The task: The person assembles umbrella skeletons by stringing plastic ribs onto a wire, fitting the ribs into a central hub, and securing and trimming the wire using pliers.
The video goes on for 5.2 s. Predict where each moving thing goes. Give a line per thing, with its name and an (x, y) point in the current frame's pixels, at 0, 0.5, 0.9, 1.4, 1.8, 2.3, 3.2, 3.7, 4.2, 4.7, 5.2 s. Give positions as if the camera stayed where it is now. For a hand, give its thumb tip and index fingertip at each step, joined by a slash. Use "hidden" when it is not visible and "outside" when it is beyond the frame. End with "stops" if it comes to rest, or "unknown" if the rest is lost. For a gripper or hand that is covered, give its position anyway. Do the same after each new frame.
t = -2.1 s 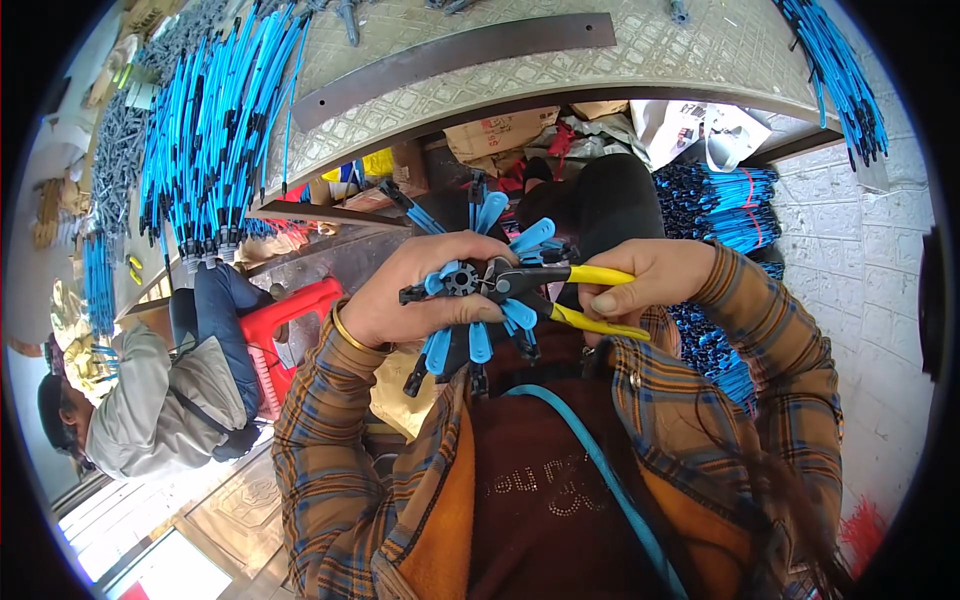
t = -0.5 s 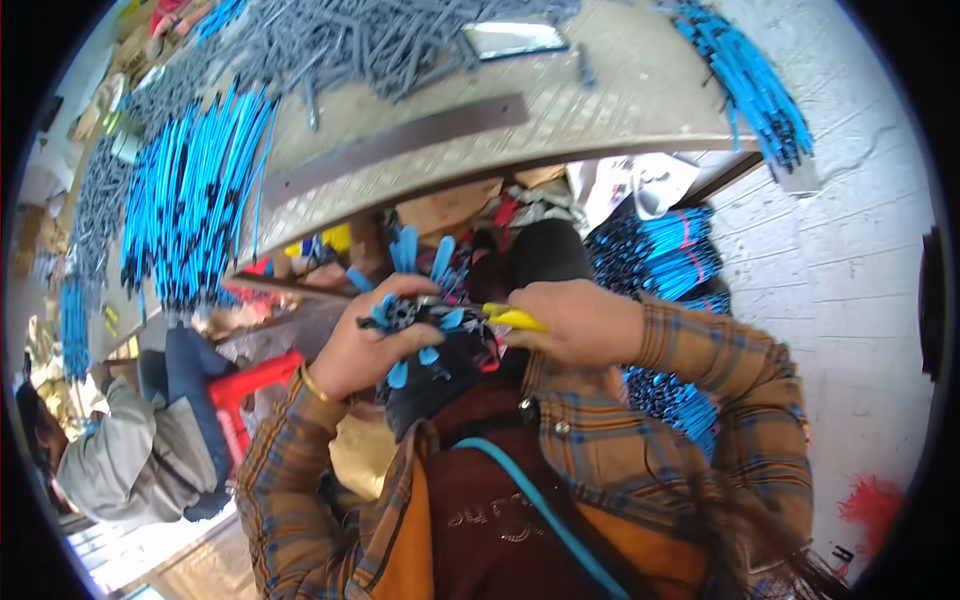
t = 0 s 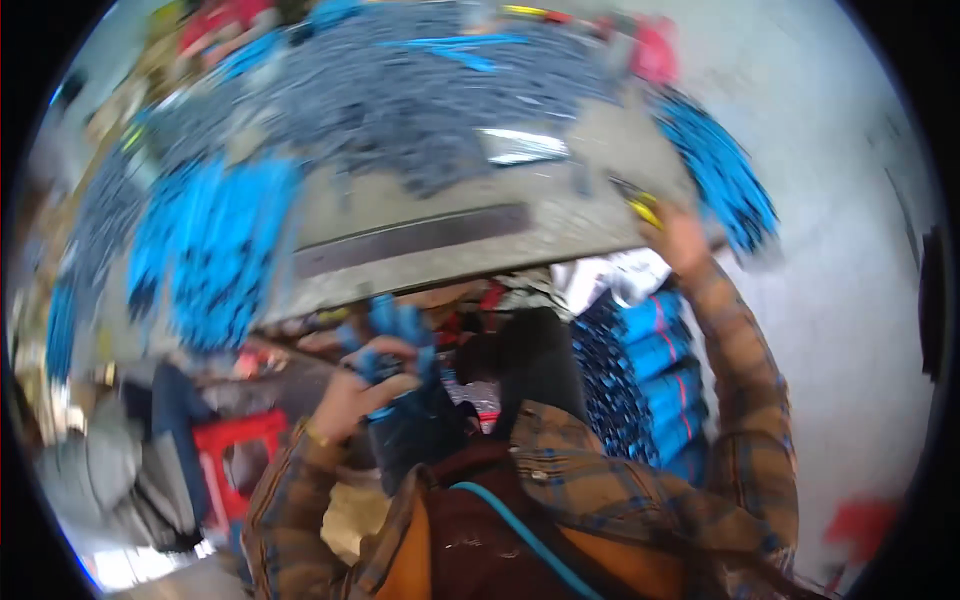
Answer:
blue umbrella skeleton with gray hub: (390, 348) (448, 297) (239, 219) (241, 246) stops
bunch of blue umbrella ribs: hidden hidden hidden hidden hidden hidden (715, 151) (549, 152) (532, 221) (527, 305) (506, 243)
left hand: (417, 385)/(416, 356) (297, 270)/(291, 201) (142, 387)/(145, 369) (202, 373)/(177, 366) (187, 373)/(158, 365) (417, 266)/(413, 242) (428, 249)/(416, 224) (487, 160)/(476, 142) (506, 196)/(519, 199) (510, 304)/(538, 299) (503, 214)/(506, 184)
right hand: (649, 227)/(657, 209) (470, 357)/(452, 333) (229, 219)/(237, 223) (215, 245)/(237, 255) (453, 186)/(457, 165) (506, 190)/(503, 179) (721, 160)/(729, 159) (611, 205)/(614, 200) (577, 287)/(566, 291) (703, 169)/(712, 177) (690, 195)/(686, 180)

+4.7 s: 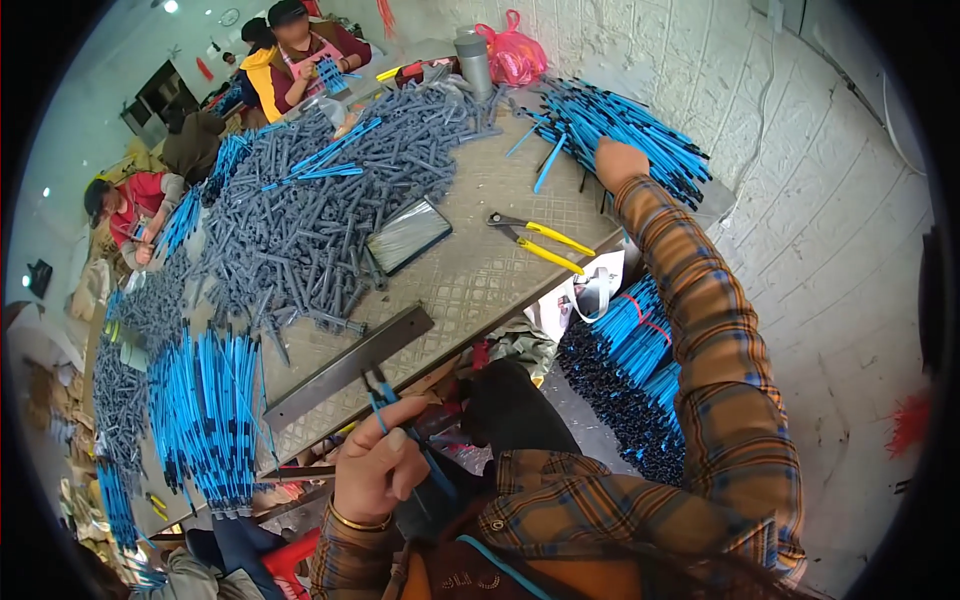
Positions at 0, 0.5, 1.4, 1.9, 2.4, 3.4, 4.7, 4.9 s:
bunch of blue umbrella ribs: (402, 427) (366, 383) (333, 413) (371, 392) (379, 428) (366, 496) (336, 422) (336, 404)
left hand: (383, 435)/(414, 415) (345, 368)/(351, 328) (267, 386)/(276, 390) (281, 389)/(284, 382) (326, 438)/(337, 421) (368, 489)/(392, 469) (277, 395)/(291, 378) (301, 400)/(303, 393)
right hand: (592, 151)/(607, 152) (557, 212)/(548, 197) (515, 405)/(502, 404) (517, 386)/(504, 374) (585, 165)/(590, 163) (589, 157)/(597, 152) (526, 342)/(512, 325) (492, 387)/(476, 374)

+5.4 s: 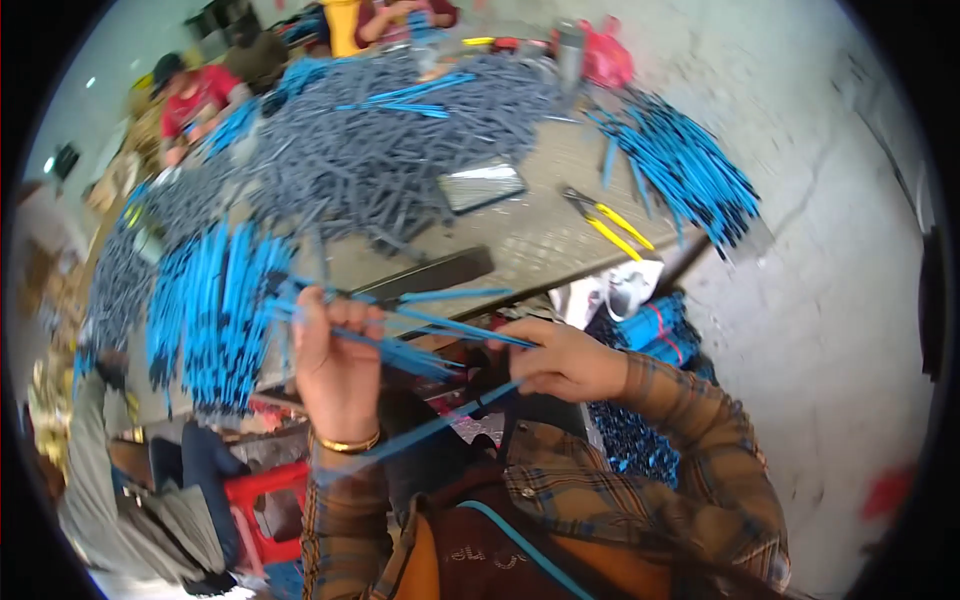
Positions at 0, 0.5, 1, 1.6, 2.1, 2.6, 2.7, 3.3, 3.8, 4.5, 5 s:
bunch of blue umbrella ribs: (378, 339) (429, 378) (435, 399) (444, 386) (446, 379) (397, 318) (398, 322) (397, 353) (412, 366) (447, 326) (448, 350)
left hand: (318, 308)/(335, 287) (386, 377)/(409, 363) (432, 403)/(458, 387) (440, 388)/(465, 358) (448, 374)/(464, 341) (390, 298)/(373, 278) (389, 302)/(376, 284) (352, 333)/(353, 322) (394, 367)/(413, 340) (434, 293)/(432, 276) (407, 327)/(415, 310)
right hand: (522, 381)/(520, 371) (678, 173)/(686, 175) (666, 170)/(672, 164) (654, 163)/(648, 167) (649, 122)/(649, 123) (560, 327)/(557, 325) (556, 337)/(551, 335) (593, 222)/(591, 215) (649, 154)/(657, 159) (558, 367)/(557, 389) (626, 205)/(632, 197)

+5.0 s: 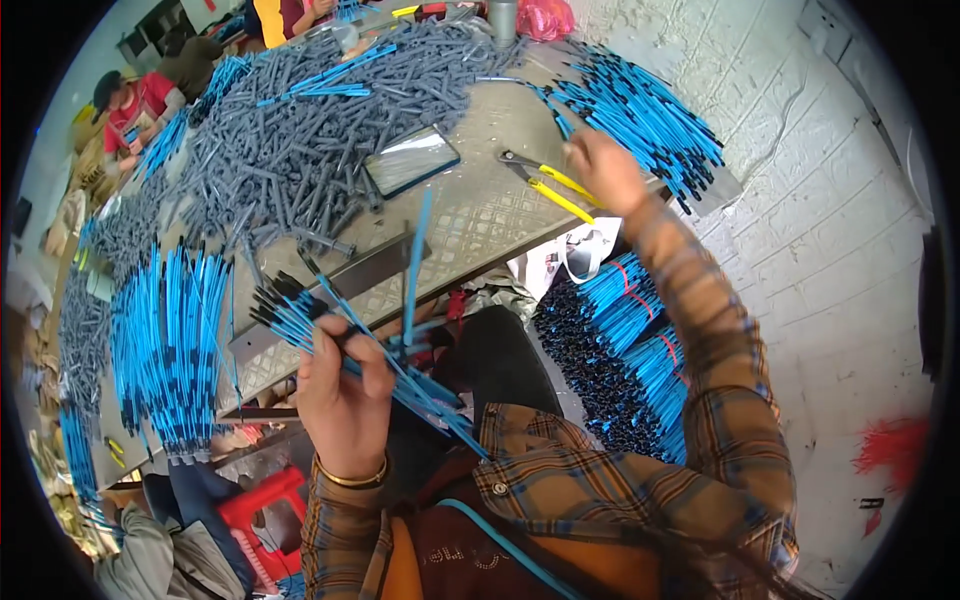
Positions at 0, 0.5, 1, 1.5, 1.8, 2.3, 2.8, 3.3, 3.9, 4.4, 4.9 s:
bunch of blue umbrella ribs: (375, 360) (370, 360) (374, 341) (381, 334) (360, 360) (354, 409) (352, 345) (321, 351) (311, 370) (330, 456) (345, 512)
left hand: (326, 343)/(331, 323) (352, 343)/(362, 315) (328, 310)/(324, 289) (306, 310)/(307, 292) (309, 371)/(321, 365) (354, 416)/(365, 398) (317, 334)/(313, 332) (272, 343)/(279, 343) (273, 371)/(276, 364) (343, 493)/(359, 473) (339, 506)/(371, 504)
right hand: (568, 161)/(575, 151) (577, 167)/(586, 167) (497, 368)/(513, 348) (498, 348)/(486, 325) (630, 130)/(632, 133) (620, 121)/(632, 140) (480, 391)/(488, 382) (462, 376)/(463, 368) (437, 387)/(427, 372) (409, 436)/(377, 383) (381, 491)/(306, 432)

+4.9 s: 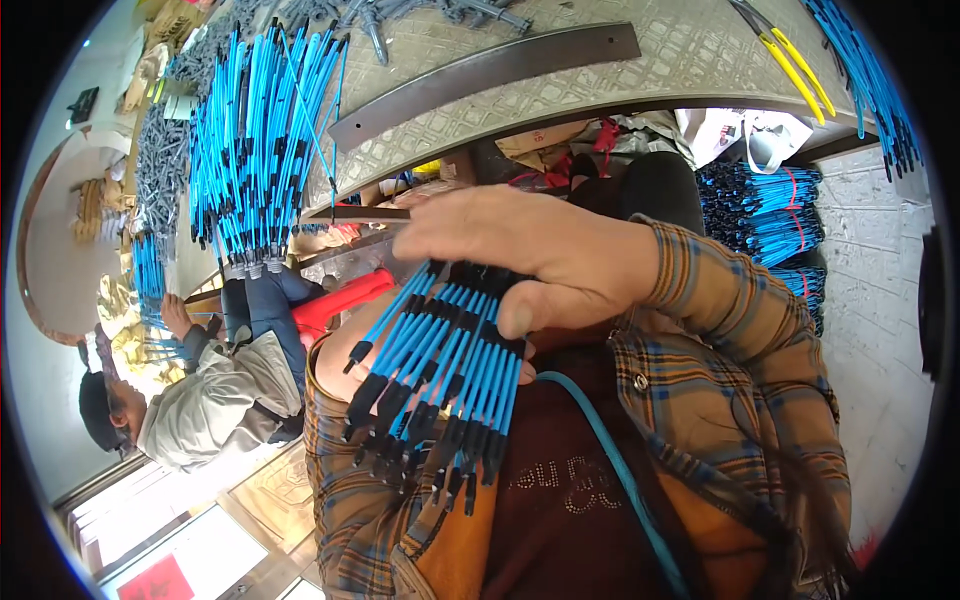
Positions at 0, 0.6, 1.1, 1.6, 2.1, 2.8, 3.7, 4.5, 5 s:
bunch of blue umbrella ribs: (442, 360) (412, 352) (395, 368) (439, 295) (449, 148) (449, 123) (448, 132) (455, 130) (457, 134)
thin metal wire: hidden hidden hidden hidden hidden outside (466, 79) (467, 105) (462, 113)
left hand: (432, 341)/(472, 345) (459, 341)/(482, 379) (415, 296)/(482, 344) (408, 223)/(475, 208) (483, 226)/(499, 164) (480, 144)/(488, 114) (475, 137)/(478, 113) (492, 147)/(498, 120) (500, 157)/(512, 130)
right hand: (518, 363)/(421, 248) (556, 358)/(488, 223) (547, 344)/(490, 254) (523, 179)/(441, 193) outside outside (515, 67)/(484, 49) (510, 87)/(470, 75) (502, 96)/(464, 84)

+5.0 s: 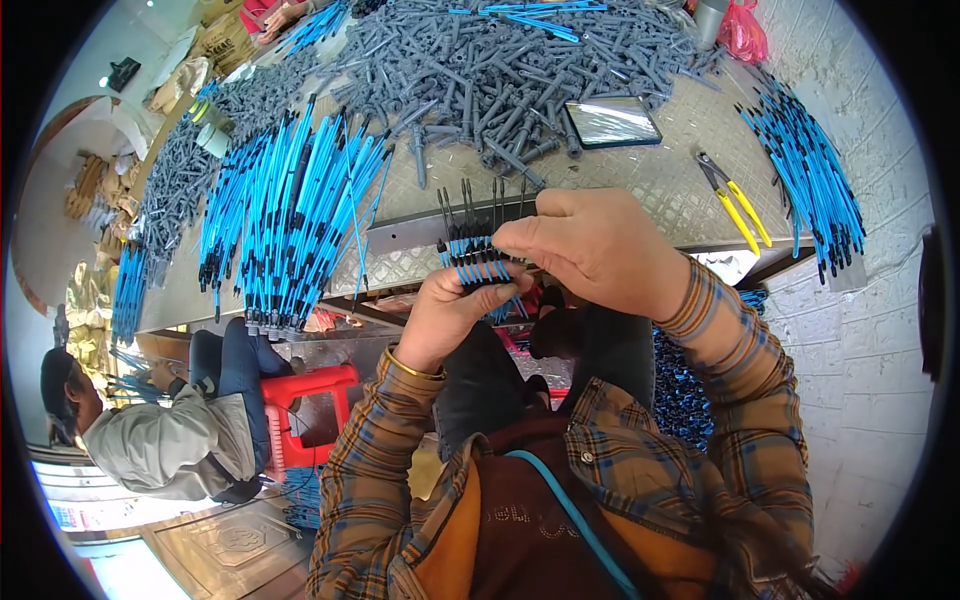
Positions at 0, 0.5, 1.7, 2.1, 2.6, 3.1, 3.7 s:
thin metal wire: (502, 259) (458, 252) (452, 229) (453, 232) (460, 248) (475, 265) (471, 265)
thin metal wire: hidden hidden (601, 110) (523, 219) (507, 223) (485, 241) (486, 235)
left hand: (508, 291)/(521, 271) (507, 289)/(515, 278) (496, 273)/(505, 263) (496, 276)/(503, 264) (501, 283)/(511, 274) (509, 296)/(519, 284) (508, 299)/(520, 284)
right hand: (531, 252)/(509, 239) (497, 258)/(486, 240) (610, 113)/(614, 109) (557, 219)/(546, 205) (548, 229)/(530, 216) (516, 245)/(498, 230) (516, 261)/(492, 220)

